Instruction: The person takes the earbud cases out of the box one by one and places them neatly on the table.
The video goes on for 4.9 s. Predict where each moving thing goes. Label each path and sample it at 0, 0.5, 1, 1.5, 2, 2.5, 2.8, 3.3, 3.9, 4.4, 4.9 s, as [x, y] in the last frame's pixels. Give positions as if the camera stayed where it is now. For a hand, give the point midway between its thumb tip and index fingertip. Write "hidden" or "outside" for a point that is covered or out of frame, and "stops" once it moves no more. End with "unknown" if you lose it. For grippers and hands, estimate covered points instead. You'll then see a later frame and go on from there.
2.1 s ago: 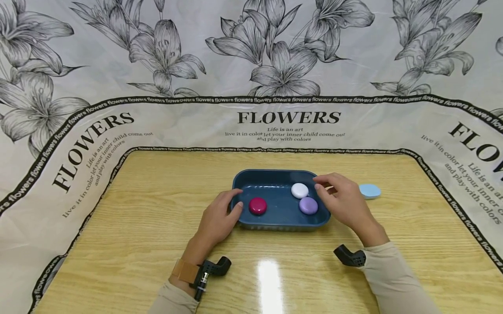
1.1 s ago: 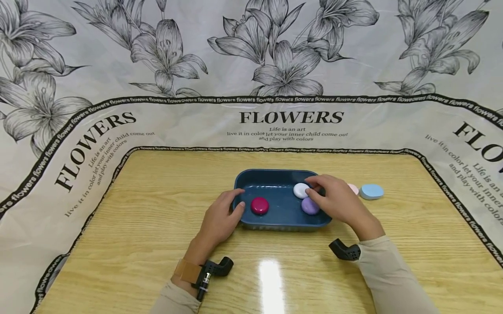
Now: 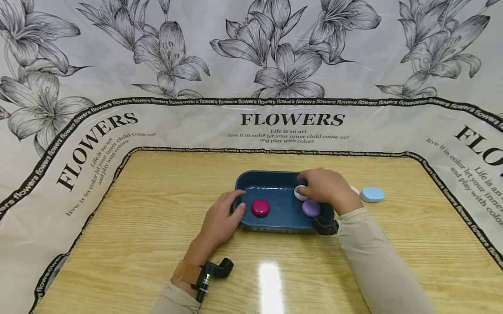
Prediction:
white round earbud case: [301, 193] [299, 193] [296, 194] [295, 195] [291, 195] [286, 194] [285, 191] [281, 189] [283, 185] [284, 185] [290, 190]
right hand: [304, 184] [303, 193] [304, 197] [300, 195] [295, 193] [289, 192] [287, 190] [283, 187] [286, 182] [287, 183] [293, 189]

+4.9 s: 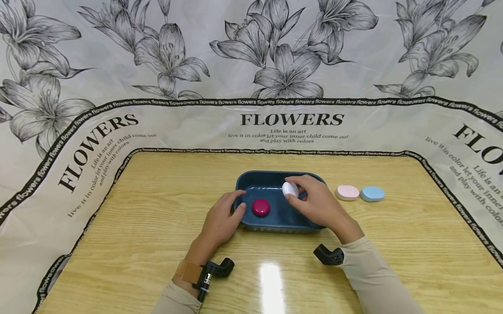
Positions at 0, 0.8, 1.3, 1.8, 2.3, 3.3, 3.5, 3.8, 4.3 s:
white round earbud case: [290, 189] [311, 193] [321, 194] [335, 192] [349, 190] [357, 199] [356, 203] [357, 205] [356, 210]
right hand: [293, 189] [315, 191] [325, 193] [339, 191] [353, 188] [358, 197] [359, 201] [358, 204] [355, 208]

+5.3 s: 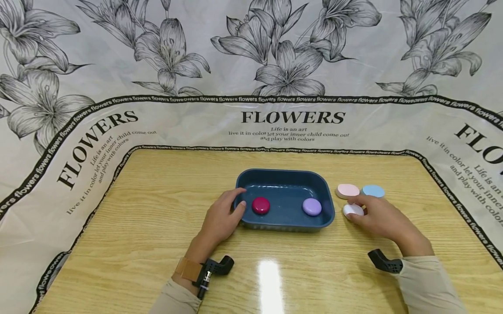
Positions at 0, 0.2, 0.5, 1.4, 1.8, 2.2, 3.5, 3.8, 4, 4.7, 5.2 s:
right hand: [352, 208] [352, 208] [353, 208] [352, 194] [339, 194] [323, 196] [311, 201] [311, 204] [311, 204] [315, 206] [316, 207]

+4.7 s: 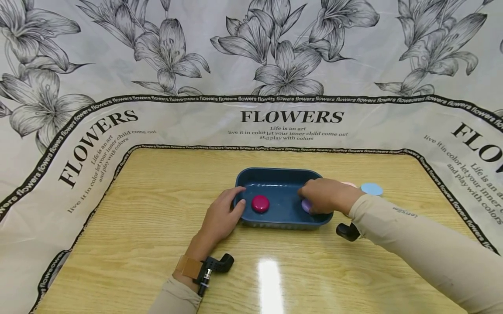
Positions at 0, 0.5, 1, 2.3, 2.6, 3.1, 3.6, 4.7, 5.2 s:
purple round earbud case: [307, 205] [307, 205] [302, 207] [296, 194] [295, 189] [292, 187] [293, 186] [319, 183] [333, 186]
right hand: [314, 204] [315, 205] [308, 207] [299, 195] [297, 191] [294, 187] [295, 185] [321, 181] [336, 182]

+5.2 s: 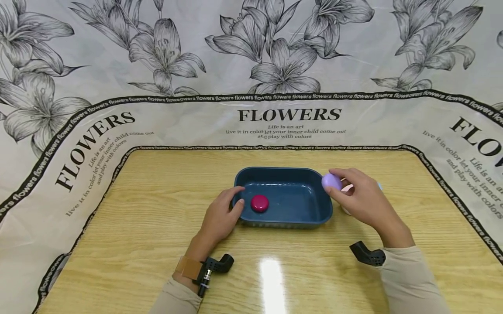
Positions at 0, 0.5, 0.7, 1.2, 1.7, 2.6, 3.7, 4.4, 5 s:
purple round earbud case: [332, 183] [348, 188] [355, 190] [369, 192] [375, 195] [376, 205] stops
right hand: [335, 180] [351, 185] [359, 187] [373, 188] [379, 190] [377, 200] [380, 198] [370, 188] [337, 180]

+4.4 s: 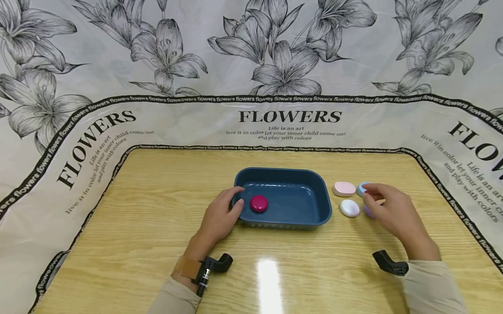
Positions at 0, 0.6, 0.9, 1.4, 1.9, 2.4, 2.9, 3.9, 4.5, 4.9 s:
right hand: [369, 190] [336, 182] [323, 177] [309, 180] [296, 183] [281, 191] [273, 197] [263, 199] [264, 203] [264, 203]

